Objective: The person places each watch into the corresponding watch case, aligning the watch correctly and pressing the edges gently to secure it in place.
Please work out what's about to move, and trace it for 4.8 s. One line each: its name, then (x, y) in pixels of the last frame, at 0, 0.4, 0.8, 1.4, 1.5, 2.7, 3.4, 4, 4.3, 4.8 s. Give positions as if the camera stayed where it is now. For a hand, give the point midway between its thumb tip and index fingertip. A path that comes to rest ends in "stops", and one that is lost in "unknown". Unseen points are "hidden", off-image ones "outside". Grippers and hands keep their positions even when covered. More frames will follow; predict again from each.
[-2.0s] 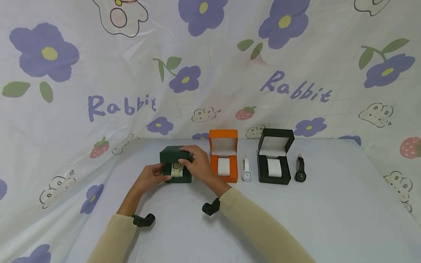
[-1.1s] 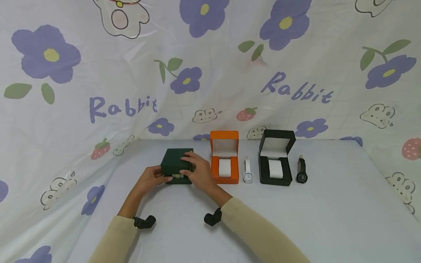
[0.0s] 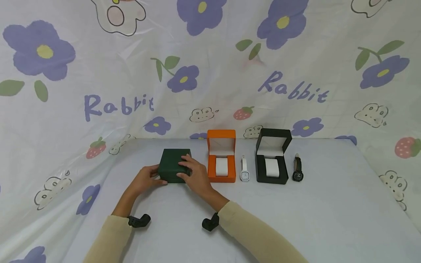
left hand: (174, 170) (173, 169) (171, 164) (179, 160) (181, 160) (210, 160) (219, 161) (221, 163) stops
right hand: (184, 165) (184, 165) (187, 165) (204, 164) (207, 163) (240, 156) (244, 162) (247, 171) (248, 171) (243, 171)

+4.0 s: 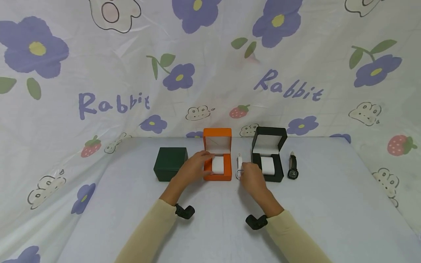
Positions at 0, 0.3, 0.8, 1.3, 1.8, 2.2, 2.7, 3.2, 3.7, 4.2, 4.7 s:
white wristwatch: (239, 174) (238, 173) (237, 173) (236, 175) (236, 176) (235, 170) (235, 165) (235, 160) stops
right hand: (243, 169) (244, 170) (239, 169) (238, 170) (238, 171) (237, 165) (237, 160) (238, 156) (238, 154) stops

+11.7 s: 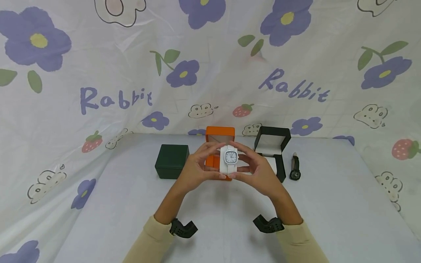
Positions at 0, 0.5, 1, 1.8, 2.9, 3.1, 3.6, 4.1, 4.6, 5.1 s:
white wristwatch: (231, 157) (229, 157) (229, 158) (229, 160) (227, 157) (227, 157) (226, 156) (223, 154) stops

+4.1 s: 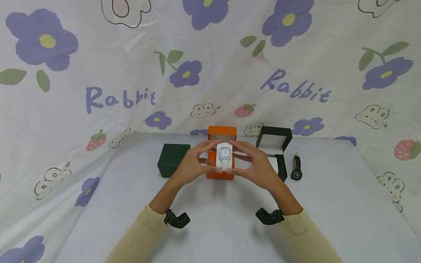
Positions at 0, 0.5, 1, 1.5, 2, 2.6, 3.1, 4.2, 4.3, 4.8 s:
left hand: (224, 153) (223, 152) (222, 154) (222, 155) (221, 156) (221, 157) (222, 159) (220, 156) (219, 156) (215, 159)
right hand: (230, 154) (229, 153) (228, 155) (227, 156) (225, 158) (225, 158) (226, 159) (230, 154) (232, 149) (236, 128)

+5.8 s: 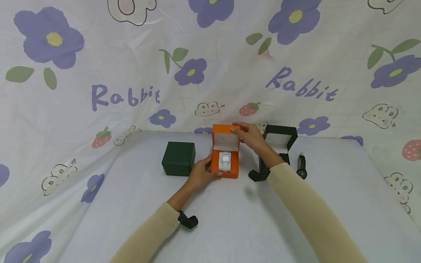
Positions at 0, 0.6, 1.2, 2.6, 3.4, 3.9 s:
right hand: (233, 127) (233, 132) (232, 137) (231, 144) (231, 150) (231, 156)

